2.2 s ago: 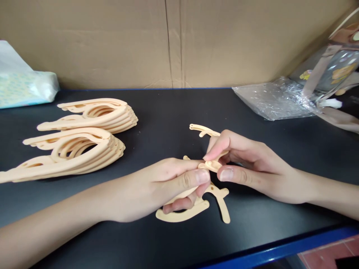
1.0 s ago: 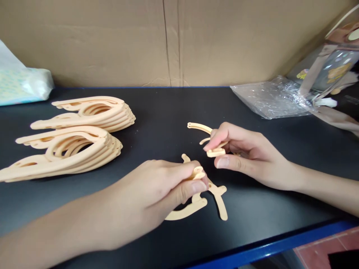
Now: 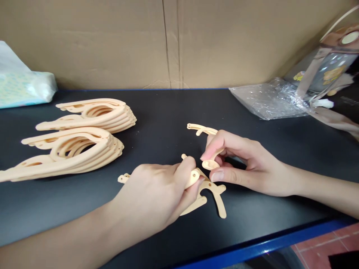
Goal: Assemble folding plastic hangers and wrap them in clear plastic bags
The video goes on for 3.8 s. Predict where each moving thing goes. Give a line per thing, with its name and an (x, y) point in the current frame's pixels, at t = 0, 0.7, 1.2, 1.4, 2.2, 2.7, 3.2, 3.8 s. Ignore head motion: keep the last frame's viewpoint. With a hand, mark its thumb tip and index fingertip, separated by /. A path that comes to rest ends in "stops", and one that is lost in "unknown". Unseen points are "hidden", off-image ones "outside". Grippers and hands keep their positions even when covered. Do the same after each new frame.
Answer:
peach plastic hanger hook: (216, 155) (210, 136) (209, 137) (209, 137) (209, 136) (217, 128) (210, 136) (210, 137)
left hand: (196, 178)/(186, 188) (201, 178)/(190, 182) (207, 180)/(195, 174) (208, 182)/(196, 172) (207, 180)/(191, 180) (207, 180)/(192, 179) (208, 181)/(192, 179) (205, 181)/(189, 179)
right hand: (208, 177)/(211, 170) (204, 182)/(211, 177) (204, 181)/(213, 176) (204, 183)/(211, 176) (203, 184)/(208, 176) (207, 177)/(214, 168) (204, 183)/(205, 175) (203, 186)/(207, 180)

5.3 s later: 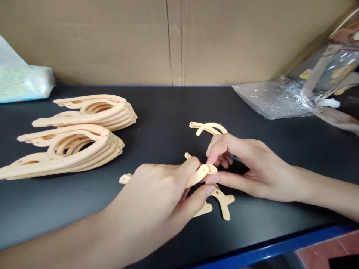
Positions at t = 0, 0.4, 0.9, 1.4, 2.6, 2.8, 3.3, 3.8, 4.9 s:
peach plastic hanger hook: (219, 129) (215, 113) (171, 105) (173, 104) (182, 107) (185, 108) (187, 109) (188, 109) (190, 113)
long peach hanger arm: (167, 179) (190, 174) (156, 182) (156, 183) (157, 189) (157, 192) (158, 193) stops
long peach hanger arm: (214, 132) (214, 132) (214, 132) (225, 141) (220, 139) (219, 139) (220, 147) (222, 144) (224, 152)
left hand: (205, 180)/(194, 189) (201, 164)/(212, 156) (188, 148)/(186, 129) (186, 137)/(191, 133) (192, 142)/(197, 144) (194, 144)/(198, 147) (197, 148)/(201, 152) (195, 148)/(197, 151) (197, 149)/(205, 154)
right hand: (206, 180)/(213, 170) (216, 158)/(211, 139) (214, 137)/(206, 128) (221, 130)/(222, 135) (222, 138)/(206, 130) (217, 142)/(207, 135) (211, 147)/(215, 146) (210, 145)/(228, 151) (210, 158)/(219, 159)

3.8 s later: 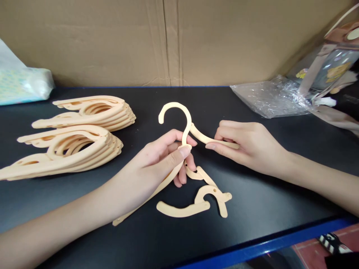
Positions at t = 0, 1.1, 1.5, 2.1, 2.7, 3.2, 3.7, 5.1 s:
peach plastic hanger hook: (185, 109) (187, 113) (187, 112) (177, 112) (176, 112) (182, 120) (182, 115) (181, 107)
long peach hanger arm: (156, 191) (158, 192) (158, 192) (154, 186) (151, 184) (148, 186) (145, 189) (146, 183)
long peach hanger arm: (218, 143) (219, 150) (220, 150) (212, 152) (211, 156) (212, 153) (213, 152) (215, 156)
left hand: (192, 147)/(195, 150) (194, 148)/(203, 153) (195, 148)/(203, 152) (182, 134)/(193, 132) (182, 135)/(201, 149) (182, 143)/(205, 154) (189, 144)/(209, 152) (188, 145)/(202, 139)
right hand: (207, 144)/(226, 150) (208, 157)/(217, 158) (210, 154)/(207, 155) (212, 157)/(203, 152) (213, 160)/(203, 153) (215, 156)/(206, 146) (216, 157)/(208, 146) (215, 159)/(204, 150)

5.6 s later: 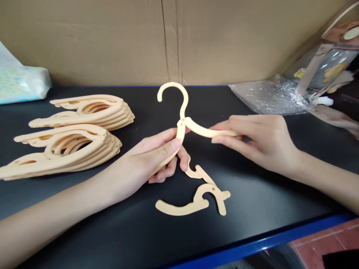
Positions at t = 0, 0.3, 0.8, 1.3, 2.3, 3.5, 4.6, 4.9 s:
peach plastic hanger hook: (182, 89) (200, 66) (223, 57) (222, 93) (214, 114) stops
long peach hanger arm: (166, 160) (175, 133) (191, 138) (193, 146) (194, 145) (197, 158) stops
long peach hanger arm: (220, 134) (233, 114) (250, 118) (270, 134) (242, 116) (236, 115) stops
left hand: (189, 138)/(190, 152) (179, 138)/(186, 133) (177, 151)/(190, 131) (188, 156)/(196, 142) (192, 154)/(198, 148) (189, 165)/(193, 151) stops
right hand: (213, 142)/(210, 134) (225, 120)/(233, 114) (226, 121)/(225, 107) (209, 149)/(199, 130) (213, 141)/(206, 141) (209, 153)/(209, 153) stops

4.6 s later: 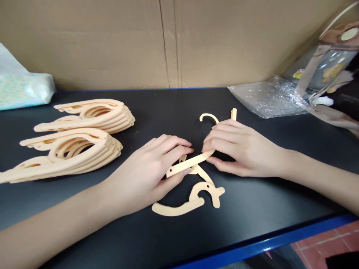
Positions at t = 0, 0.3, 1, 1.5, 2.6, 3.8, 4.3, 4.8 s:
peach plastic hanger hook: (213, 117) (213, 116) (214, 117) (214, 116) (220, 119) (229, 122) stops
long peach hanger arm: (196, 160) (196, 160) (196, 160) (197, 160) (201, 158) (204, 157) stops
long peach hanger arm: (233, 117) (234, 117) (234, 118) (233, 117) (239, 120) (245, 123) stops
curved peach hanger end clip: (203, 174) (202, 173) (202, 173) (203, 173) (177, 148) (170, 145) (174, 143) (163, 134)
left hand: (189, 168)/(193, 154) (188, 167)/(193, 154) (187, 167)/(194, 154) (192, 171)/(197, 156) (182, 157)/(180, 159) (179, 143)/(183, 146) (181, 146)/(182, 154) (167, 135)/(172, 121)
right hand: (208, 156)/(209, 157) (209, 155)/(210, 157) (208, 155)/(209, 157) (209, 156)/(210, 158) (210, 161)/(206, 152) (210, 165)/(201, 155) stops

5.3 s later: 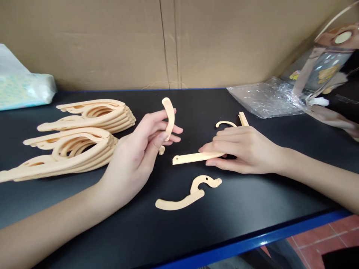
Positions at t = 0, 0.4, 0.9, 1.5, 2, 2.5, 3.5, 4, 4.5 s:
curved peach hanger end clip: (168, 131) (166, 139) (163, 131) (162, 125) (179, 140) (177, 151) (171, 146) (167, 155) (170, 161)
left hand: (169, 133)/(176, 117) (176, 140)/(170, 119) (169, 132)/(181, 139) (167, 138)/(188, 124) (163, 160)/(199, 128) (171, 145)/(182, 154) (170, 146)/(176, 152) (178, 150)/(170, 161) (174, 160)/(167, 171)

